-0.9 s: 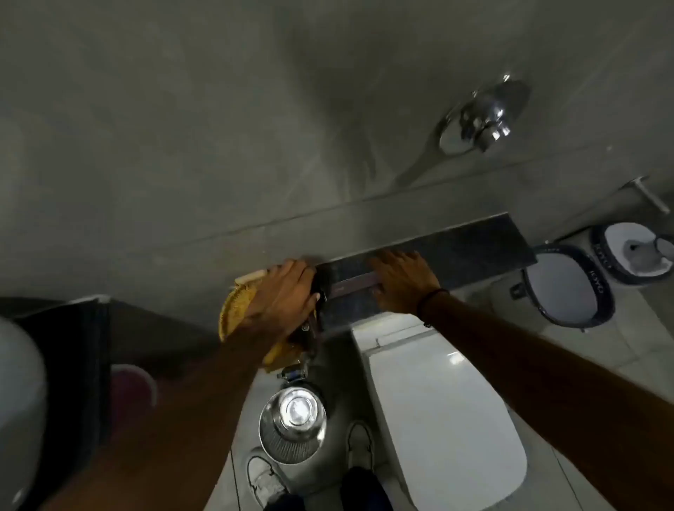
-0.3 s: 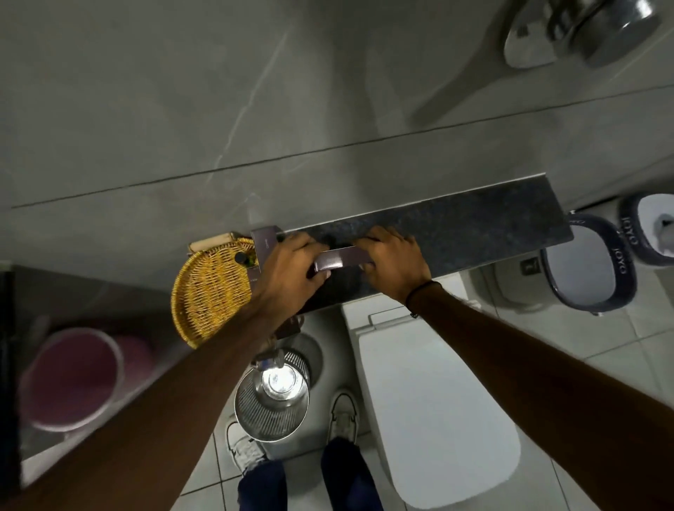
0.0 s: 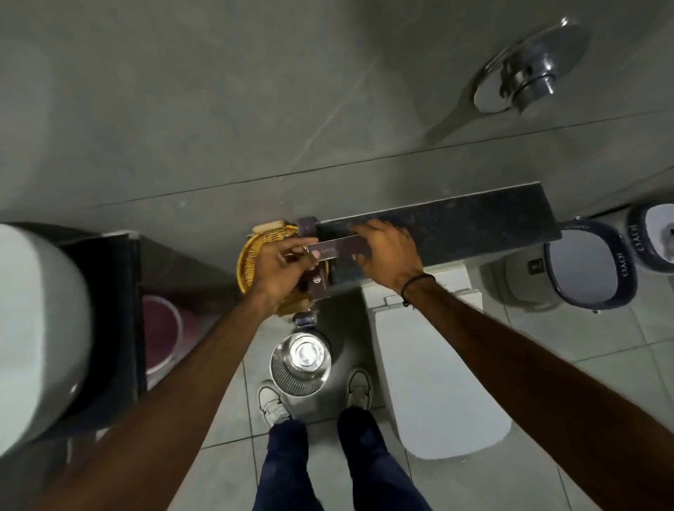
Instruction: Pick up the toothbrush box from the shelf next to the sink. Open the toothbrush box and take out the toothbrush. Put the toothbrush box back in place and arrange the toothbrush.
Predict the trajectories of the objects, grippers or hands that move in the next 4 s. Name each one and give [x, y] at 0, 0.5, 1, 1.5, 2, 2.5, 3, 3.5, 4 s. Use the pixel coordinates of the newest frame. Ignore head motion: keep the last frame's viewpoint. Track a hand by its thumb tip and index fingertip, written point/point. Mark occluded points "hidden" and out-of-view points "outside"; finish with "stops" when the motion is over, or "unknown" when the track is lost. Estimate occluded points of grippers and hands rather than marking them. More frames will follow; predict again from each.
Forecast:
long brown toothbrush box: [338, 249] [283, 235] [245, 175] [254, 107] [301, 311] [307, 260] [305, 250] stops
white toothbrush: hidden hidden hidden [142, 254] [149, 280] [167, 325] [201, 346] [268, 286] [276, 268]
small toothpaste tube: hidden hidden hidden [133, 286] [123, 311] [134, 343] [175, 339] [243, 292] [250, 261]
left hand: [317, 257]/[315, 239] [212, 299]/[215, 279] [134, 275]/[153, 262] [103, 279]/[126, 292] [82, 301]/[122, 312] [92, 326]/[121, 348] [151, 296]/[150, 319] [238, 281]/[230, 286] [254, 271]/[252, 269]
right hand: [356, 257]/[353, 227] [238, 266]/[247, 264] [132, 247]/[163, 231] [98, 192]/[133, 179] [241, 353]/[268, 327] [243, 365]/[261, 345] [203, 343]/[207, 337] [269, 294]/[277, 289] [270, 272]/[279, 267]

